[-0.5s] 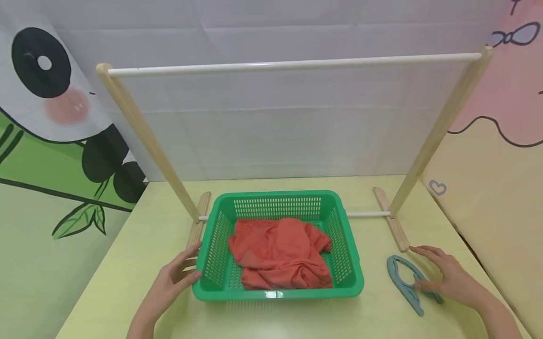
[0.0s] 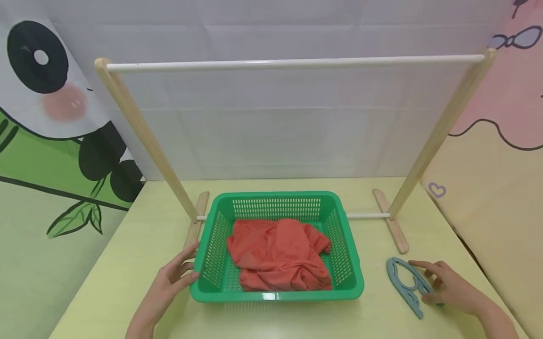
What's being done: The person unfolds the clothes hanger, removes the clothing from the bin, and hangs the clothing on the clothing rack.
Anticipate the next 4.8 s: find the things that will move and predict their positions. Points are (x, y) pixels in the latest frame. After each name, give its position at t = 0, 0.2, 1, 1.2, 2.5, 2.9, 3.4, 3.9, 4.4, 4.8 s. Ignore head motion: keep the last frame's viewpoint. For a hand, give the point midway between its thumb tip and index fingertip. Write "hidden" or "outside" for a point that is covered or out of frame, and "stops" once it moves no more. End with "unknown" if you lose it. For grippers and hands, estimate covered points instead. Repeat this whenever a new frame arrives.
teal folding clothes hanger: (410, 284) (410, 284) (395, 275) (392, 268) (385, 242) (384, 233) (377, 215) (366, 206) (358, 201) (349, 196)
right hand: (406, 278) (406, 277) (395, 270) (393, 262) (386, 236) (386, 228) (380, 208) (370, 197) (358, 188) (348, 181)

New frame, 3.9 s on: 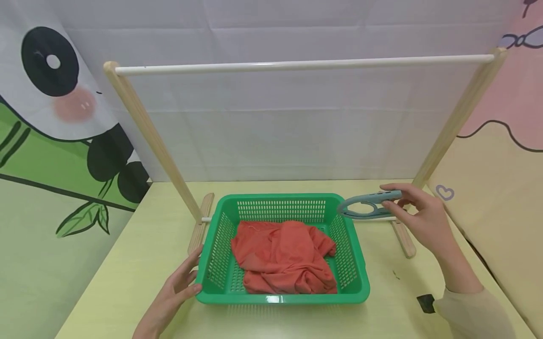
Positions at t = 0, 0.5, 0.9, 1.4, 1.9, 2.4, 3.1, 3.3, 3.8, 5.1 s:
teal folding clothes hanger: (372, 206) (364, 202) (354, 196) (343, 190) (338, 188) (329, 185) (312, 184) (307, 184) (308, 183) (294, 189)
left hand: (197, 262) (197, 263) (196, 263) (197, 262) (197, 242) (241, 202) (278, 195) (280, 195) (281, 192) (271, 184)
right hand: (375, 199) (363, 189) (353, 182) (344, 175) (341, 172) (330, 169) (313, 167) (308, 168) (313, 164) (326, 178)

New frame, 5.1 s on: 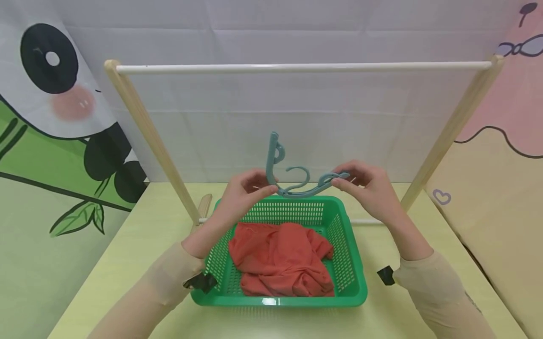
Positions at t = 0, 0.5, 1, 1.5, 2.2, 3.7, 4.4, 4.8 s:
teal folding clothes hanger: (293, 190) (294, 205) (297, 197) (298, 188) (300, 182) (297, 187) (298, 164) (294, 168)
left hand: (269, 185) (262, 169) (254, 166) (240, 170) (244, 180) (241, 176) (244, 181) (252, 191)
right hand: (325, 180) (323, 189) (330, 180) (339, 174) (346, 169) (331, 188) (333, 176) (329, 179)

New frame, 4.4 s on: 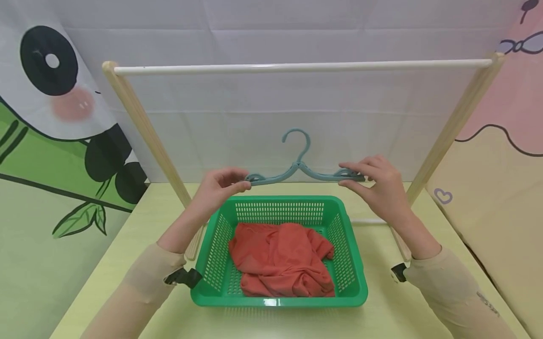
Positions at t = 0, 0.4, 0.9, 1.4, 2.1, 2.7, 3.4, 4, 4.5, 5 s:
teal folding clothes hanger: (298, 164) (294, 168) (294, 170) (294, 174) (291, 178) (290, 177) (287, 178) (282, 179) (263, 173) (275, 173)
left hand: (244, 182) (252, 192) (258, 192) (257, 193) (260, 197) (258, 196) (255, 196) (251, 197) (235, 193) (243, 190)
right hand: (333, 176) (328, 179) (326, 184) (323, 186) (320, 190) (323, 181) (334, 162) (340, 159) (356, 162) (339, 175)

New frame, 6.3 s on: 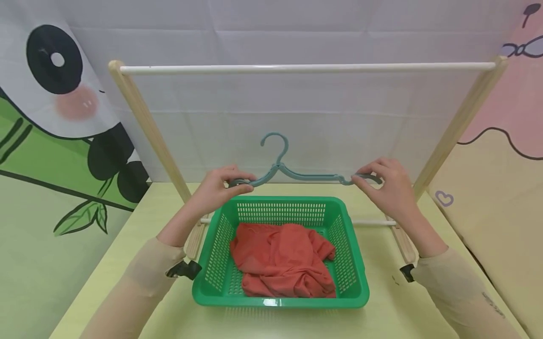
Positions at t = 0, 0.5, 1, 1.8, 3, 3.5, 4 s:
teal folding clothes hanger: (278, 164) (288, 167) (297, 171) (299, 171) (302, 169) (307, 164) (308, 164)
left hand: (247, 185) (255, 186) (262, 188) (260, 185) (261, 180) (254, 166) (249, 165)
right hand: (346, 179) (330, 183) (326, 190) (327, 187) (330, 186) (335, 184) (336, 185)

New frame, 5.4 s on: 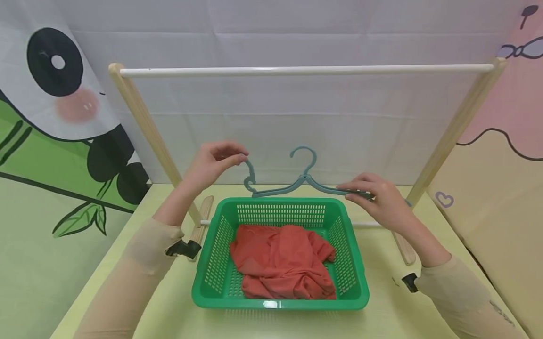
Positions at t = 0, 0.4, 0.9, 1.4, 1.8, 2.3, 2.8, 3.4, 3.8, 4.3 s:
teal folding clothes hanger: (305, 176) (310, 172) (315, 168) (316, 165) (318, 163) (321, 160) (318, 164) (311, 170) (310, 173) (310, 176)
left hand: (240, 156) (223, 158) (219, 164) (214, 170) (215, 176) (217, 180) (222, 185) (253, 186) (257, 190) (256, 192)
right hand: (335, 193) (340, 191) (346, 189) (346, 187) (347, 186) (347, 186) (344, 189) (339, 192) (338, 194) (338, 199)

